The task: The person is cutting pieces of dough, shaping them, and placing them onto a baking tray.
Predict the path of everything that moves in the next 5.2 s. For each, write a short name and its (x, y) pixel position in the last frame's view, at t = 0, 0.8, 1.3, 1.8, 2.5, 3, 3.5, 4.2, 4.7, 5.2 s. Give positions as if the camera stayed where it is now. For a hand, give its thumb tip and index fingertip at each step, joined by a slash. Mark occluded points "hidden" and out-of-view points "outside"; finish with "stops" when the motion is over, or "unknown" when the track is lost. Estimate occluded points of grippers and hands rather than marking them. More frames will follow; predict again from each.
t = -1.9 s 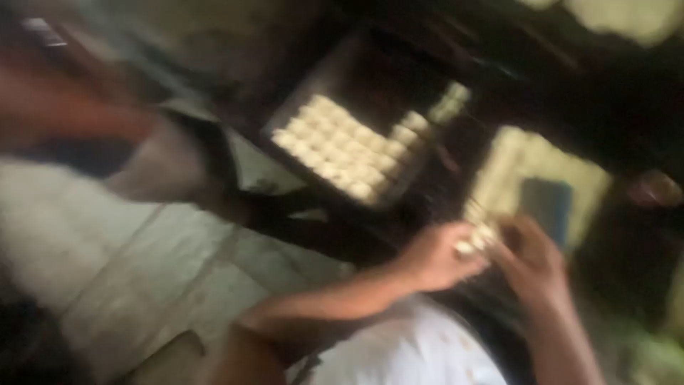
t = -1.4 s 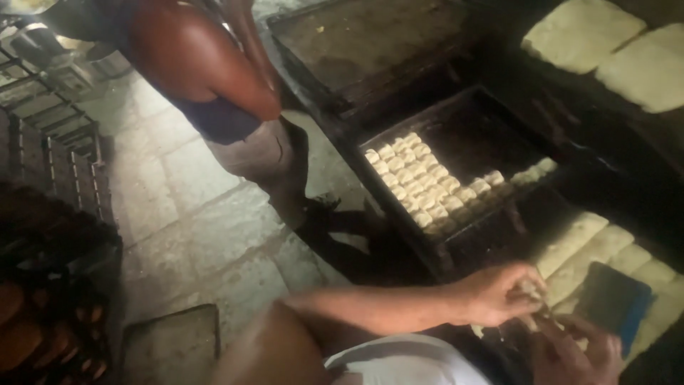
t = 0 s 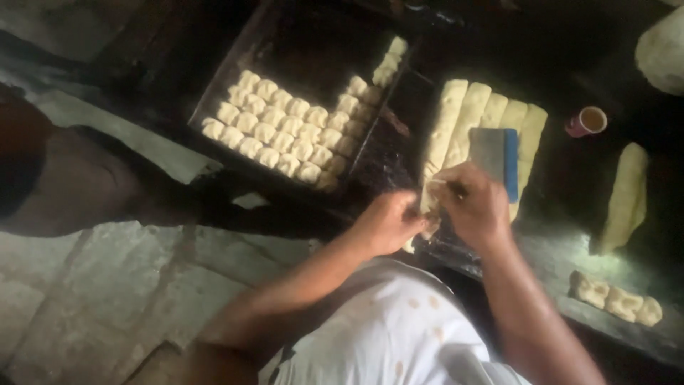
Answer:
small dough piece: (431, 203) (449, 228) (455, 224) (455, 217) (387, 77) (388, 58) stops
small dough piece: (590, 290) (590, 290) (590, 290) (590, 290) (590, 290) (590, 290) (590, 290) (497, 267) (467, 227) (484, 227)
left hand: (430, 218)/(425, 193) (437, 224)/(432, 183) (381, 170)/(384, 155) (350, 151)/(350, 136) (299, 157)/(295, 145) (329, 164)/(321, 154) (333, 148)/(327, 125) (505, 260)/(510, 249) (480, 220)/(485, 213) (493, 238)/(502, 229)
right hand: (437, 189)/(440, 180) (453, 225)/(452, 215) (494, 230)/(492, 209) (460, 228)/(457, 209) (409, 78)/(405, 69) (429, 71)/(430, 64) outside (526, 267)/(522, 251) (480, 245)/(490, 232) (506, 217)/(517, 215)

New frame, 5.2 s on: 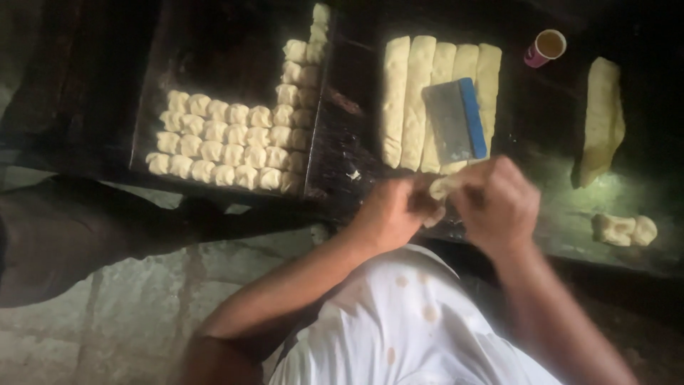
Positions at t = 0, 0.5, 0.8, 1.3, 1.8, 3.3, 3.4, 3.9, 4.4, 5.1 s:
small dough piece: (439, 192) (412, 186) (371, 171) (372, 169) (336, 30) (276, 16) stops
small dough piece: (613, 229) (613, 229) (613, 229) (613, 229) hidden (531, 234) (489, 219) (417, 205) (439, 212) (398, 198)
left hand: (439, 208)/(447, 196) (410, 191)/(409, 189) (355, 180)/(318, 131) (247, 175)/(235, 152) (233, 177)/(220, 155) (455, 224)/(466, 198) (478, 235)/(481, 191) (404, 185)/(430, 186) (430, 221)/(422, 218) (389, 196)/(400, 172)
right hand: (452, 182)/(462, 176) (423, 182)/(417, 163) (376, 160)/(380, 129) (364, 167)/(371, 160) (345, 25)/(348, 11) (538, 238)/(554, 208) (493, 233)/(507, 202) (412, 230)/(425, 205) (448, 212)/(442, 196) (413, 206)/(415, 205)

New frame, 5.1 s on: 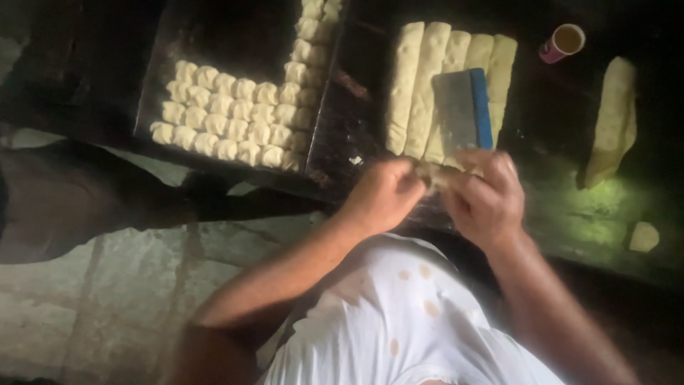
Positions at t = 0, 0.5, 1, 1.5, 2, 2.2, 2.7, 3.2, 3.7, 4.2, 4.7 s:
small dough piece: (433, 176) (373, 164) (345, 82) outside outside outside outside stops
small dough piece: (643, 236) (643, 236) (643, 236) (643, 236) (643, 236) (643, 236) (635, 233) (628, 229) (471, 155) (436, 173) (439, 169)
thin dough scrap: (384, 184) (384, 184) (384, 184) (384, 184) (384, 184) (376, 183) (598, 187) hidden hidden hidden hidden
left hand: (417, 179)/(428, 157) (343, 145)/(337, 110) (267, 144)/(265, 122) (249, 142)/(247, 130) (263, 124)/(262, 110) (292, 129)/(294, 115) (351, 138)/(358, 124) (410, 159)/(416, 145) (463, 171)/(470, 156) (444, 186)/(448, 177) (436, 164)/(444, 157)
right hand: (441, 190)/(444, 188) (406, 160)/(400, 152) (375, 88)/(379, 90) outside (392, 26)/(391, 37) (392, 193)/(394, 186) (616, 214)/(613, 202) (619, 248)/(613, 232) (470, 182)/(477, 169) (447, 168)/(453, 158) (441, 191)/(447, 178)

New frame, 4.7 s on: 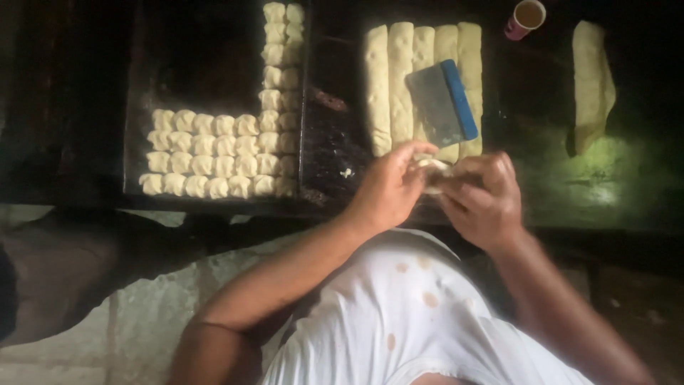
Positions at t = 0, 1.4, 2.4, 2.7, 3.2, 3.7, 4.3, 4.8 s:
small dough piece: (434, 171) (441, 171) (263, 126) (225, 113) (235, 104) (231, 94) (217, 90) (217, 90)
blue-handled dough scraper: (441, 104) (441, 104) (441, 104) (441, 104) (441, 104) (414, 103) (386, 110) (357, 41)
long dough strip: (471, 86) (471, 86) (471, 86) (471, 86) (471, 86) (471, 86) (471, 86) (428, 130)
left hand: (430, 167)/(436, 158) (438, 183)/(439, 168) (202, 171)/(192, 153) (194, 155)/(185, 143) (245, 106)/(247, 99) (242, 94)/(241, 77) (262, 166)/(254, 146) (376, 181)/(376, 156)
right hand: (440, 191)/(443, 179) (450, 177)/(447, 154) (289, 115)/(290, 112) (245, 104)/(243, 98) (420, 80)/(416, 76) (422, 108)/(440, 71) (402, 91)/(413, 81) (439, 125)/(442, 89)

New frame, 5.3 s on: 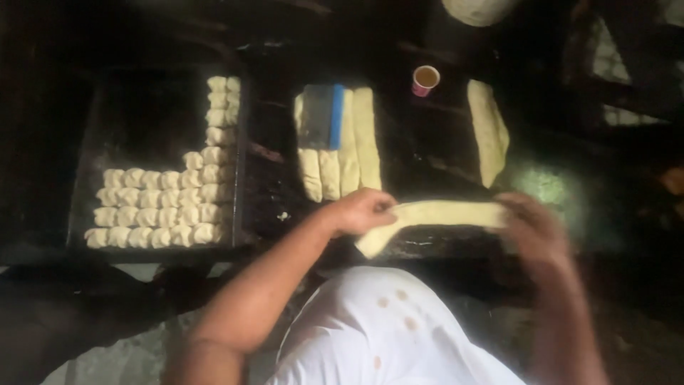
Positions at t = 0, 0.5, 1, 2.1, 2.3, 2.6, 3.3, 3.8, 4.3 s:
long dough strip: (438, 214) (430, 232) (485, 229) (496, 214) (500, 213) (502, 216) (478, 210) (463, 220) (455, 206)
left hand: (398, 221)/(400, 213) (356, 226)/(354, 221) (430, 222)/(420, 227) (440, 222)/(436, 221) (437, 225)/(433, 215) (428, 229)/(425, 216) (375, 223)/(378, 218) (346, 221)/(349, 207) (326, 235)/(329, 219)
right hand: (502, 217)/(503, 200) (513, 240)/(512, 229) (585, 227)/(593, 209) (486, 227)/(498, 203) (471, 232)/(479, 212) (445, 239)/(455, 220) (384, 253)/(385, 222) (381, 256)/(376, 229) (543, 227)/(564, 201)

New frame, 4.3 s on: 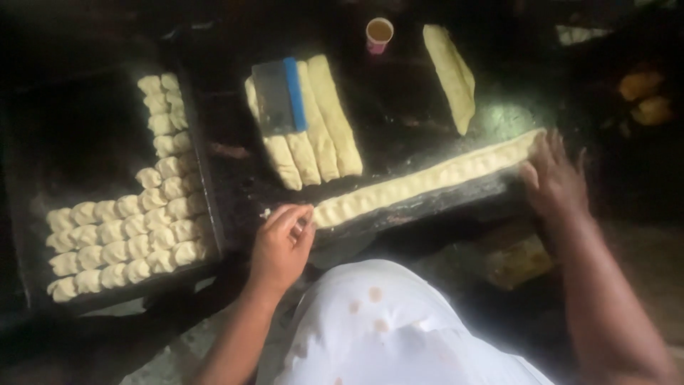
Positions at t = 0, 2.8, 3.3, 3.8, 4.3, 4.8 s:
orange-yellow snack piece: hidden hidden hidden (682, 164) outside hidden

